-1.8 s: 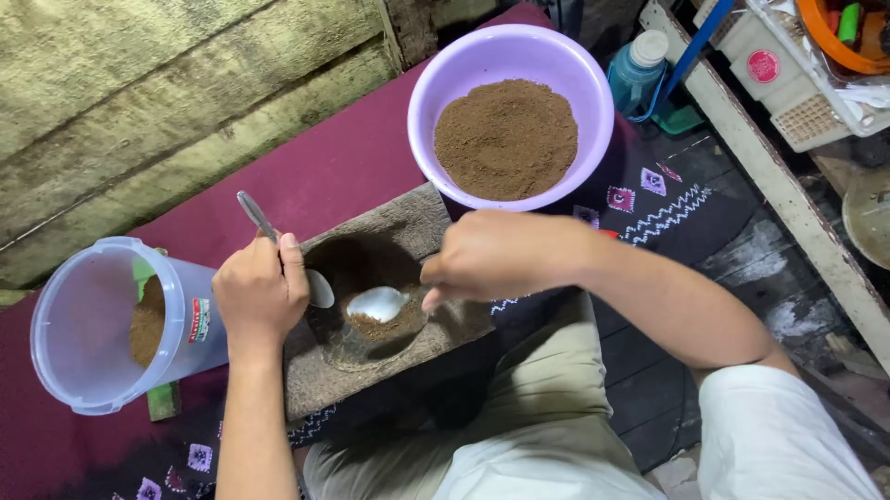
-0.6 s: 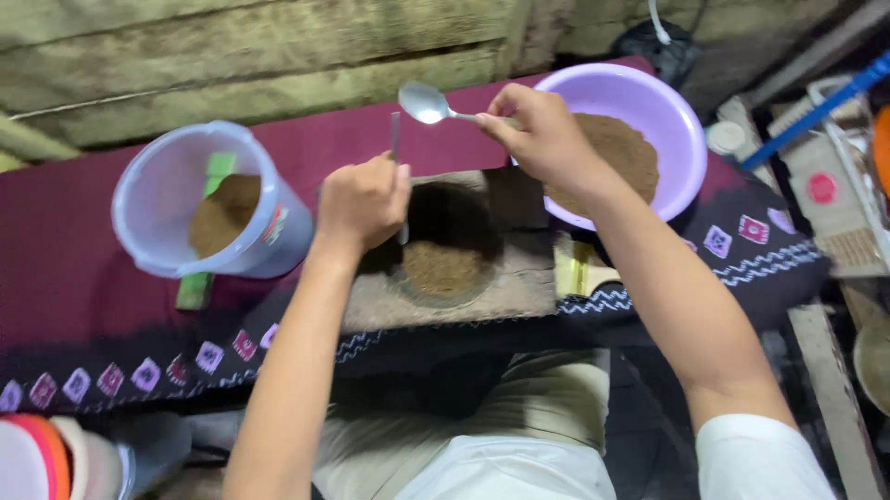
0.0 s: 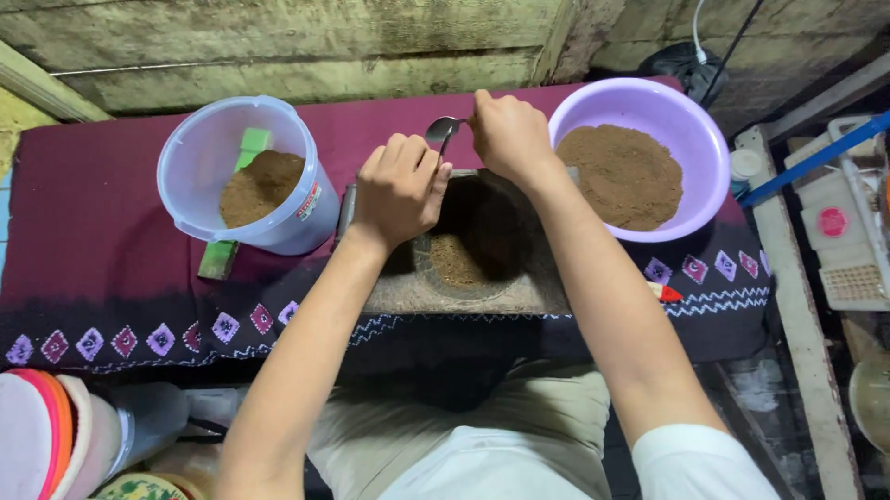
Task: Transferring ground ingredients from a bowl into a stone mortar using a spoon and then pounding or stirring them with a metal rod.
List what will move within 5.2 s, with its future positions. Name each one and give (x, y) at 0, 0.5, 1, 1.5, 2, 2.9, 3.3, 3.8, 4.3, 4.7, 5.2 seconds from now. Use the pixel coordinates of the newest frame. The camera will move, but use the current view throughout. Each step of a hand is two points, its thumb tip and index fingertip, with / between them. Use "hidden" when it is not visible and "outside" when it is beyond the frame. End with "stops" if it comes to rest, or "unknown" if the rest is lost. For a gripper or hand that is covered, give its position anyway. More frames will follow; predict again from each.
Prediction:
metal spoon: (444, 147) (469, 259) (496, 279) (464, 290) (457, 300) (434, 297) (447, 301) (437, 277) (439, 314) (442, 267) (449, 295)
left hand: (446, 163)/(427, 173) (470, 247)/(483, 225) (485, 265)/(492, 238) (481, 279)/(491, 266) (478, 291)/(486, 284) (468, 275)/(478, 266) (455, 296)/(476, 274) (437, 263)/(456, 240) (441, 290)/(443, 279) (433, 249)/(445, 236) (432, 297)/(434, 284)
right hand: (472, 118)/(488, 124) (472, 120)/(485, 118) (474, 118)/(487, 121) (475, 122)/(486, 122) (473, 124)/(484, 126) (484, 137)/(482, 131) (473, 126)/(481, 132) (489, 135)/(485, 131) (480, 134)/(481, 127) (472, 129)/(482, 124) (471, 128)/(481, 127)

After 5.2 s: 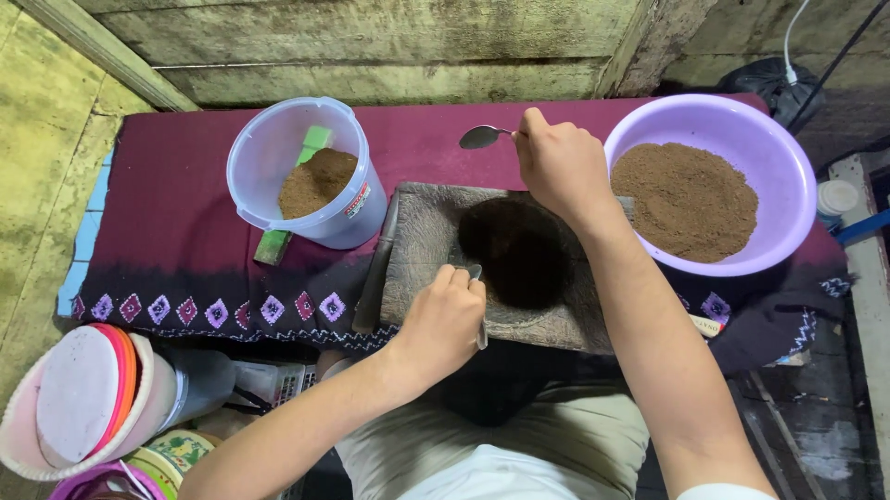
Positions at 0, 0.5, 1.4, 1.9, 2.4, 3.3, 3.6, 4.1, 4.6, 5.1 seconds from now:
metal spoon: (492, 135) (494, 138) (495, 137) (496, 137) (495, 138) (494, 139) (494, 138) (494, 130) (528, 181) (561, 230)
metal spoon: (481, 308) (508, 336) (500, 308) (502, 301) (504, 303) (508, 306) (505, 322) (467, 199) (461, 190) (460, 191)
left hand: (464, 309)/(468, 296) (501, 323)/(486, 315) (491, 300)/(482, 295) (510, 294)/(491, 303) (508, 300)/(490, 312) (498, 287)/(528, 266) (493, 322)/(530, 299) (486, 191)/(456, 209) (471, 166)/(461, 179) (466, 167)/(461, 174)
right hand: (522, 141)/(532, 140) (524, 143)/(533, 143) (525, 140)/(532, 142) (521, 133)/(539, 144) (522, 133)/(538, 143) (522, 134)/(535, 141) (521, 133)/(536, 143) (524, 126)/(536, 137) (587, 80)/(587, 101) (608, 248)/(609, 241)

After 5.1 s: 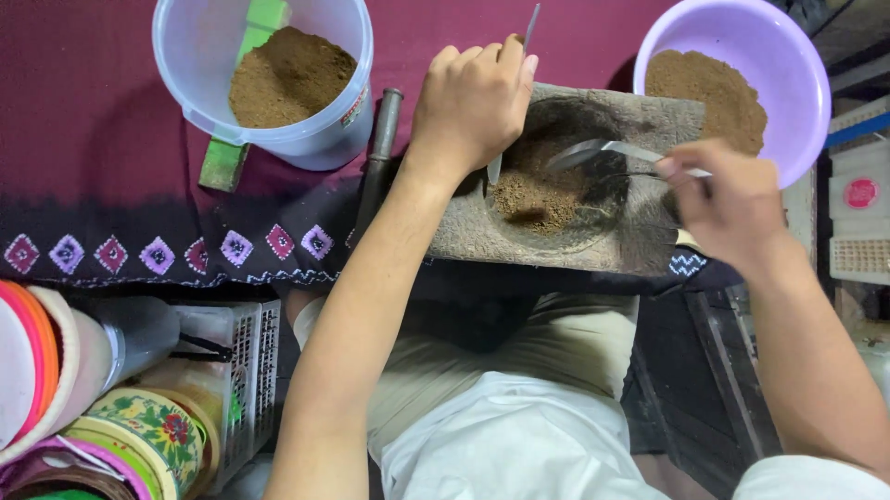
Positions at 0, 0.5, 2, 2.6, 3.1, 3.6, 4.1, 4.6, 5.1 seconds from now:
metal spoon: (612, 149) (580, 193) (593, 207) (761, 123) (689, 148) (549, 172) (577, 202) (589, 183) (591, 194)
left hand: (531, 60)/(514, 71) (532, 69)/(513, 77) (539, 64)/(514, 87) (534, 60)/(504, 84) (536, 63)/(512, 86) (526, 67)/(514, 92) stops
right hand: (669, 170)/(669, 162) (642, 199)/(640, 201) (636, 228)/(641, 217) (793, 127)/(778, 144) (735, 180)/(733, 174) (585, 192)/(612, 210) (649, 215)/(607, 195) (660, 188)/(625, 176) (668, 205)/(660, 209)

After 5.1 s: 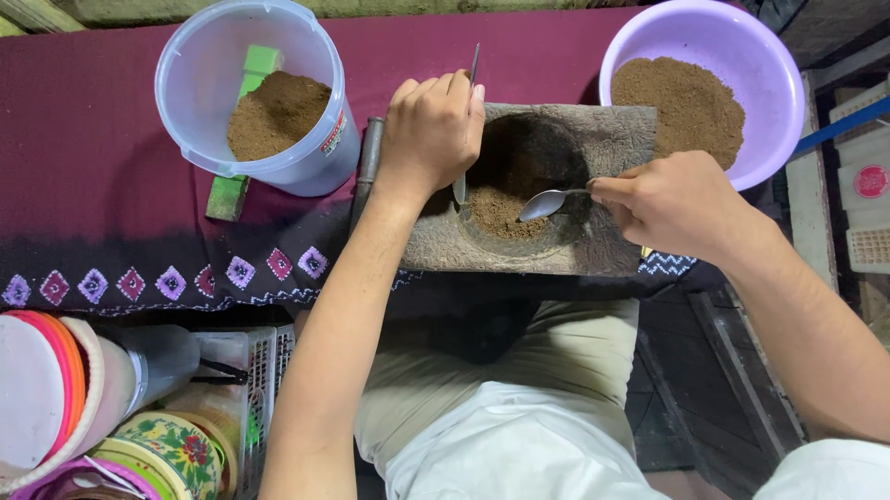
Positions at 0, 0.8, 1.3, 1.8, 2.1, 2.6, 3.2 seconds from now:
metal spoon: (559, 199) (545, 215) (540, 221) (528, 225) (527, 225) (528, 228) (730, 95)
right hand: (633, 204)/(625, 208) (604, 219)/(608, 225) (600, 229)/(597, 232) (571, 226)/(586, 237) (573, 222)/(585, 233) (559, 233)/(557, 222) (775, 107)/(759, 115)

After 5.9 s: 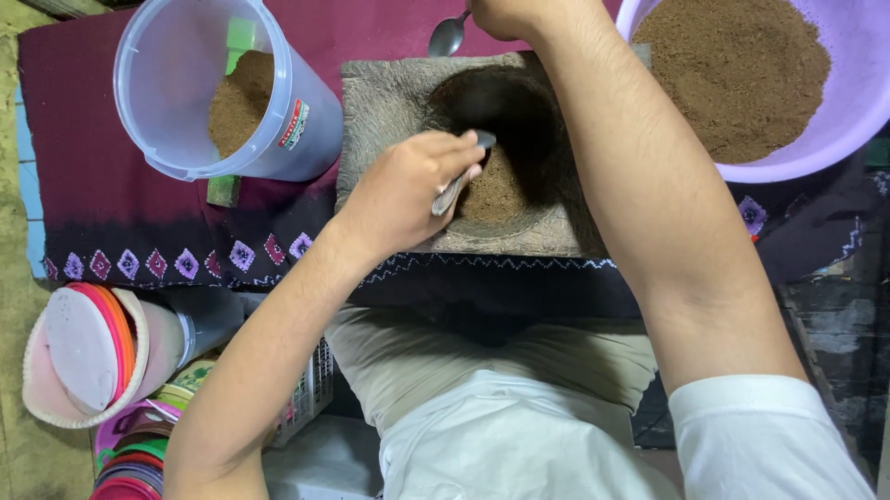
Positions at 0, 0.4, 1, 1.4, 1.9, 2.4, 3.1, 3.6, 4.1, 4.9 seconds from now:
metal spoon: hidden (453, 32) (448, 37) (448, 39) (449, 41) (447, 41) (446, 43) (438, 48) (434, 55) (433, 60)
metal spoon: (462, 175) (449, 212) (448, 211) (456, 218) (469, 199) (466, 200) (469, 210) (459, 217) (458, 228) (471, 219)
left hand: (462, 170)/(486, 153) (444, 220)/(476, 188) (448, 210)/(466, 210) (454, 218)/(474, 214) (486, 203)/(500, 194) (485, 203)/(492, 209) (488, 217)/(499, 211) (479, 217)/(487, 225) (470, 231)/(480, 237) (490, 213)/(505, 218)

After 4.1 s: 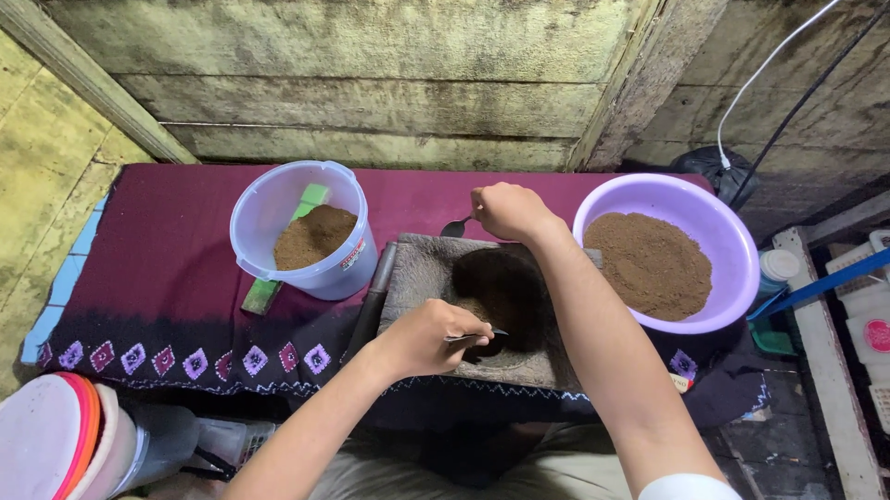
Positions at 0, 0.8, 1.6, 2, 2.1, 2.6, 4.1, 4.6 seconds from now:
metal spoon: (474, 335) (485, 328) (478, 337) (474, 358) (475, 358) (476, 358) (463, 353) (479, 335)
left hand: (484, 338)/(490, 344) (499, 325)/(510, 330) (480, 338)/(494, 339) (478, 356)/(486, 358) (474, 354)/(488, 357) (483, 359)/(487, 358) (448, 354)/(463, 340) (472, 322)/(477, 317)

